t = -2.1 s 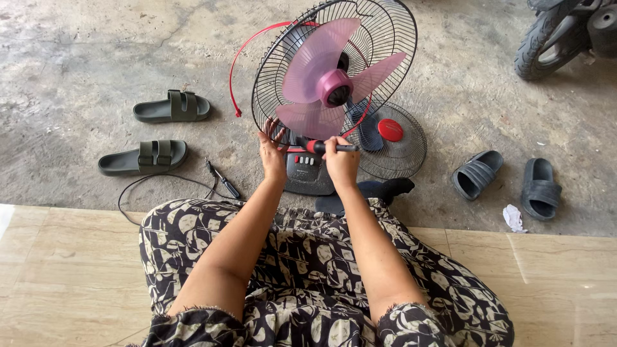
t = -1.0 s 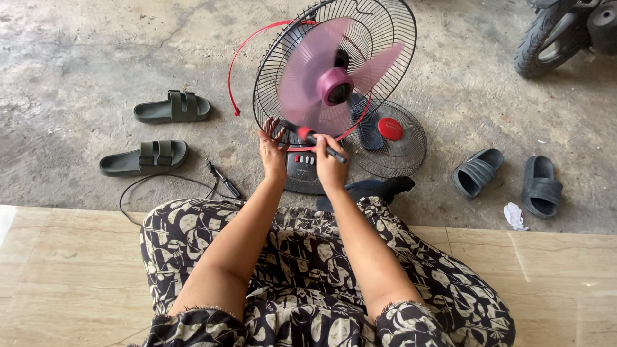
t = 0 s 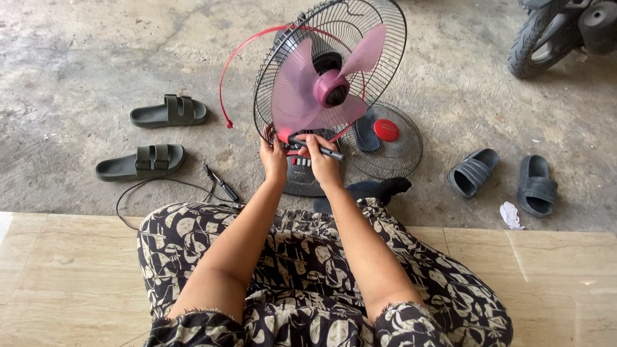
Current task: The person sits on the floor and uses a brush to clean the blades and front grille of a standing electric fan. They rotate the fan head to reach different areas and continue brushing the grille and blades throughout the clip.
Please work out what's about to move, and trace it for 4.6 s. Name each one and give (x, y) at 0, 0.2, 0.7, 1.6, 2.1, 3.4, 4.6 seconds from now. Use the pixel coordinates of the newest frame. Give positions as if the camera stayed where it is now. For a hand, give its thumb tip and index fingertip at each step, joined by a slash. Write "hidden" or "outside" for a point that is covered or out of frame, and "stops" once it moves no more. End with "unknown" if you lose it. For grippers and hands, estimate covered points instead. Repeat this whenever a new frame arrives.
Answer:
red and black cleaning brush: (310, 145) (319, 138) (325, 142) (303, 143) (314, 134) (304, 148) (302, 140)
right hand: (310, 135)/(298, 137) (321, 137)/(316, 128) (326, 135)/(322, 133) (314, 134)/(299, 134) (316, 133)/(309, 125) (312, 139)/(296, 139) (308, 139)/(298, 132)

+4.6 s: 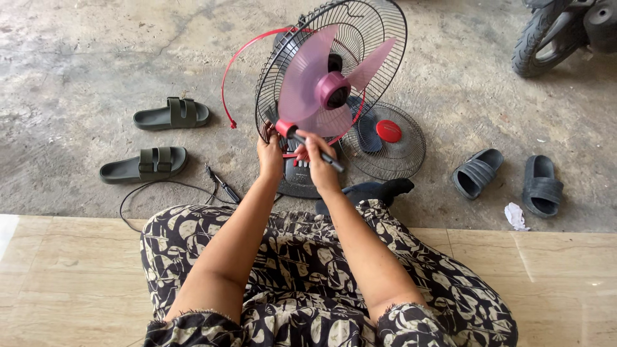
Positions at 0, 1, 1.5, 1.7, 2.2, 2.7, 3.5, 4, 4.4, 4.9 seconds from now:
red and black cleaning brush: (303, 141) (324, 130) (300, 138) (322, 132) (301, 140) (304, 135) (300, 137) (311, 125) (315, 131) (299, 133)
left hand: (275, 133)/(277, 124) (269, 123)/(266, 113) (269, 125)/(263, 113) (269, 125)/(269, 113) (269, 127)/(268, 118) stops
right hand: (309, 139)/(298, 132) (329, 134)/(324, 121) (308, 135)/(296, 128) (327, 131)/(320, 120) (313, 133)/(294, 131) (311, 133)/(300, 125) (310, 132)/(293, 129) (318, 128)/(309, 116) (324, 131)/(313, 119) (312, 128)/(292, 123)

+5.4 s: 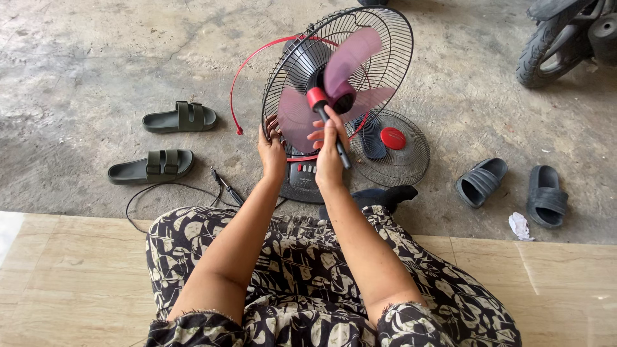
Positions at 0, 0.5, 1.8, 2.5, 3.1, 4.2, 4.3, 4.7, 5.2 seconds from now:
red and black cleaning brush: (326, 120) (315, 132) (310, 132) (321, 133) (312, 130) (309, 130) (307, 129) (327, 124) (312, 127)
left hand: (274, 130)/(275, 119) (268, 119)/(262, 107) (266, 116)/(263, 104) (268, 117)/(266, 104) (270, 110)/(264, 100) (268, 108)/(263, 93) stops
right hand: (332, 122)/(326, 108) (331, 130)/(310, 123) (315, 131)/(309, 119) (325, 128)/(316, 123) (322, 125)/(307, 120) (312, 130)/(306, 117) (318, 127)/(300, 119) (327, 122)/(320, 111) (330, 122)/(309, 113)

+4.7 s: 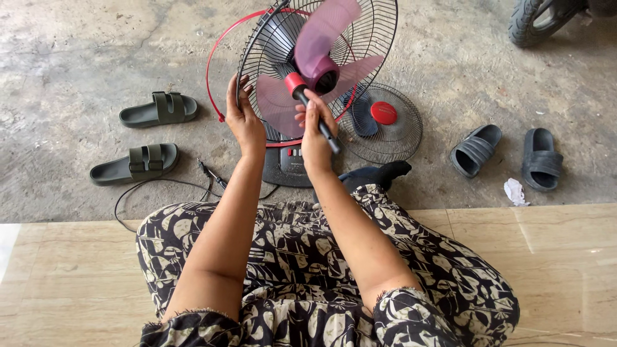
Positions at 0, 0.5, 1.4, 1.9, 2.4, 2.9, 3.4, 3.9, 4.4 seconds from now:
red and black cleaning brush: (309, 105) (293, 110) (289, 97) (295, 88) (292, 108) (292, 109) (285, 109) (293, 113) (291, 114)
right hand: (309, 103)/(302, 91) (312, 102)/(288, 94) (303, 99)/(286, 85) (305, 97)/(294, 82) (303, 103)/(285, 95) (301, 105)/(283, 97) (291, 104)/(277, 94) (302, 107)/(285, 97) (301, 107)/(283, 100)

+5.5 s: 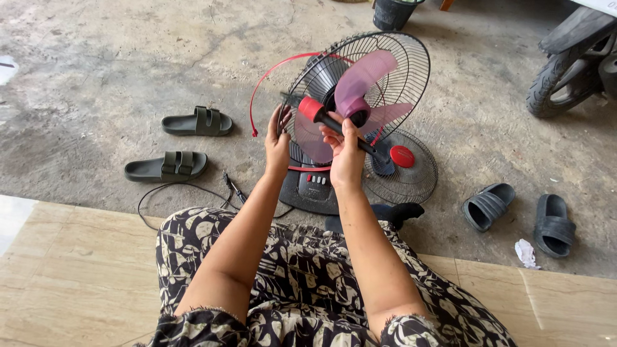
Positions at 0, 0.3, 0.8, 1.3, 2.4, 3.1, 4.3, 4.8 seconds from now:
red and black cleaning brush: (331, 123) (323, 152) (327, 161) (326, 156) (328, 155) (349, 120) (338, 111) (384, 102)
left hand: (286, 136)/(279, 106) (271, 123)/(280, 108) (270, 123)/(279, 108) (271, 125)/(280, 109) (264, 131)/(288, 120) (277, 135)/(288, 122) (274, 133)/(289, 122) (283, 129)/(278, 111)
right hand: (348, 126)/(330, 120) (326, 143)/(312, 146) (331, 151)/(321, 155) (331, 145)/(320, 149) (336, 146)/(323, 151) (366, 119)/(351, 109) (360, 119)/(345, 109) (394, 108)/(385, 92)

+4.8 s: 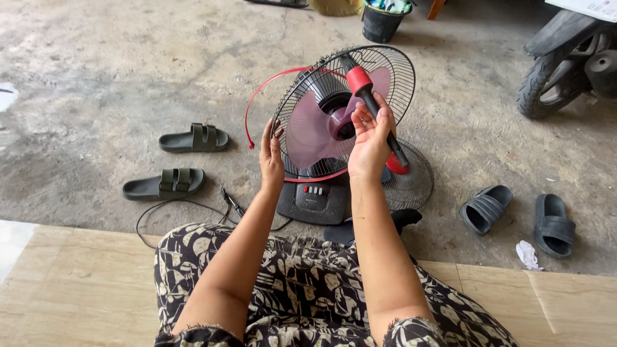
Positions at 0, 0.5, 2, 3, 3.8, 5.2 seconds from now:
red and black cleaning brush: (372, 107) (356, 113) (333, 179) (352, 179) (304, 150) (374, 105)
left hand: (276, 138)/(271, 121) (272, 136)/(271, 119) (280, 163)/(283, 156) (284, 162)/(286, 154) (271, 159)/(275, 150) (273, 148)/(273, 139)
right hand: (382, 112)/(372, 97) (368, 120)/(355, 107) (340, 174)/(332, 174) (351, 175)/(349, 172) (311, 148)/(301, 142) (388, 104)/(375, 91)

